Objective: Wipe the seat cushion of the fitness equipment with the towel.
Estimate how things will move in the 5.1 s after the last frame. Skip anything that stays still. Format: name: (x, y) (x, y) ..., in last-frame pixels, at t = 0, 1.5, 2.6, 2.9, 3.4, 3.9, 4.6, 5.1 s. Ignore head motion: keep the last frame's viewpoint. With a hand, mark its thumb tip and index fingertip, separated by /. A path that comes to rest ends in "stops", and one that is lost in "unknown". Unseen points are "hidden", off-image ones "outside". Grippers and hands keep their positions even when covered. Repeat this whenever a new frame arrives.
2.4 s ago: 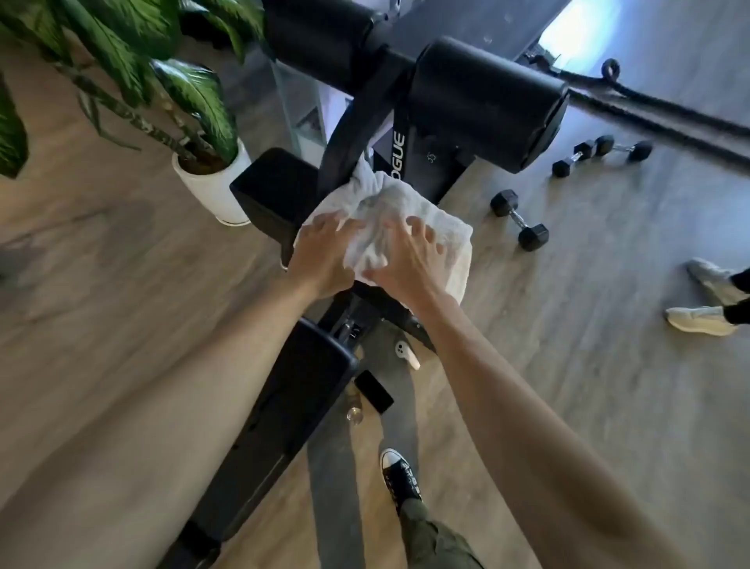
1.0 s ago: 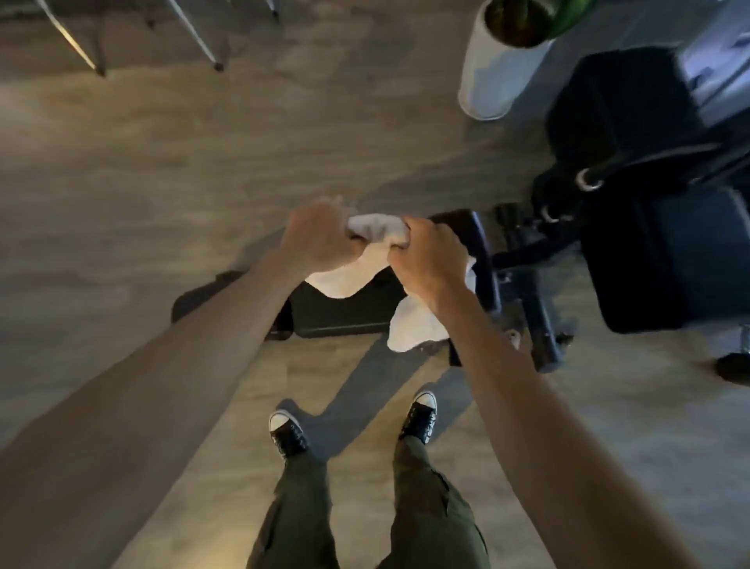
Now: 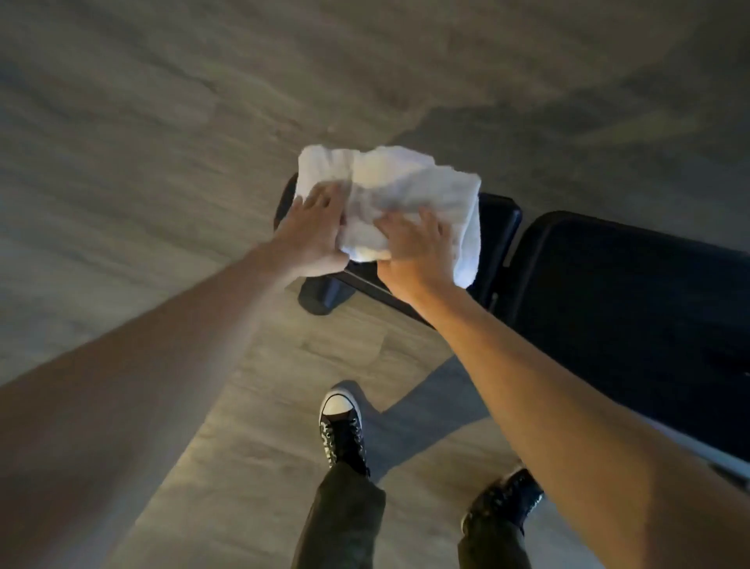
white towel: (389, 205) (461, 236) (567, 308) (582, 318) (675, 248) (656, 379) outside outside
left hand: (337, 257)/(336, 204) (436, 304)/(435, 243) (528, 389)/(547, 324) (575, 393)/(558, 327) (639, 278)/(671, 216) (632, 458)/(635, 390) (741, 316)/outside outside/(726, 410)
right hand: (388, 257)/(377, 230) (464, 309)/(452, 263) (563, 397)/(567, 340) (579, 400)/(583, 345) (682, 271)/(678, 232) (647, 469)/(670, 410) outside (744, 479)/outside

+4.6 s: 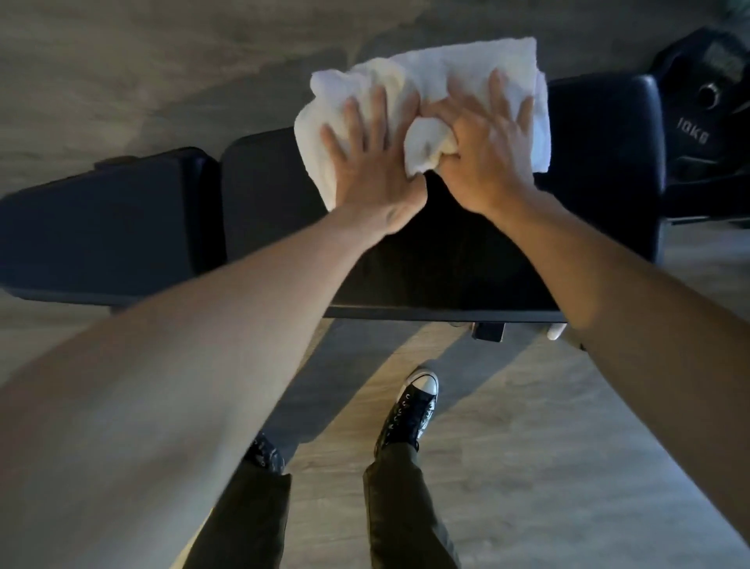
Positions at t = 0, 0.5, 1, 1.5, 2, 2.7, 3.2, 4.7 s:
white towel: (422, 115) (453, 246) (494, 139) (538, 120) (525, 267) (616, 106) (526, 246) (286, 181)
left hand: (412, 172)/(406, 97) (463, 330)/(440, 269) (499, 216)/(483, 147) (533, 203)/(522, 135) (507, 360)/(515, 287) (617, 167)/(624, 87) (503, 332)/(507, 260) (273, 262)/(261, 202)
right hand: (438, 149)/(427, 113) (469, 326)/(468, 273) (509, 220)/(507, 157) (548, 193)/(544, 146) (550, 356)/(542, 304) (639, 170)/(622, 125) (513, 339)/(517, 283) (304, 253)/(277, 191)

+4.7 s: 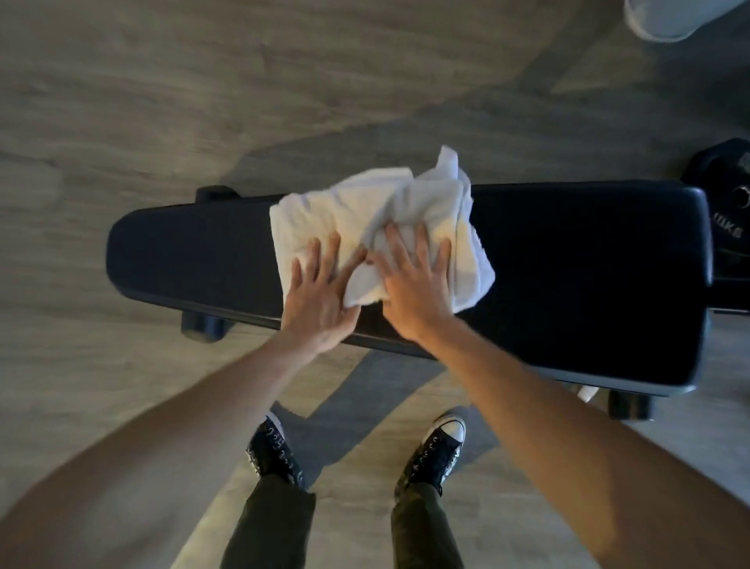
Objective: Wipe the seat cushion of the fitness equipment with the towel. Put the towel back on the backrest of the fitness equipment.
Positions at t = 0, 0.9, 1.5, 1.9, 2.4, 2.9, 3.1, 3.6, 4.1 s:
white towel: (381, 232) (536, 226) (587, 264) (633, 338) outside hidden hidden hidden hidden
left hand: (357, 297)/(356, 246) (510, 287)/(520, 230) (587, 336)/(567, 283) (610, 401)/(618, 341) outside unknown
right hand: (385, 294)/(372, 240) (541, 293)/(540, 249) (595, 346)/(591, 294) (635, 412)/(648, 366) outside unknown

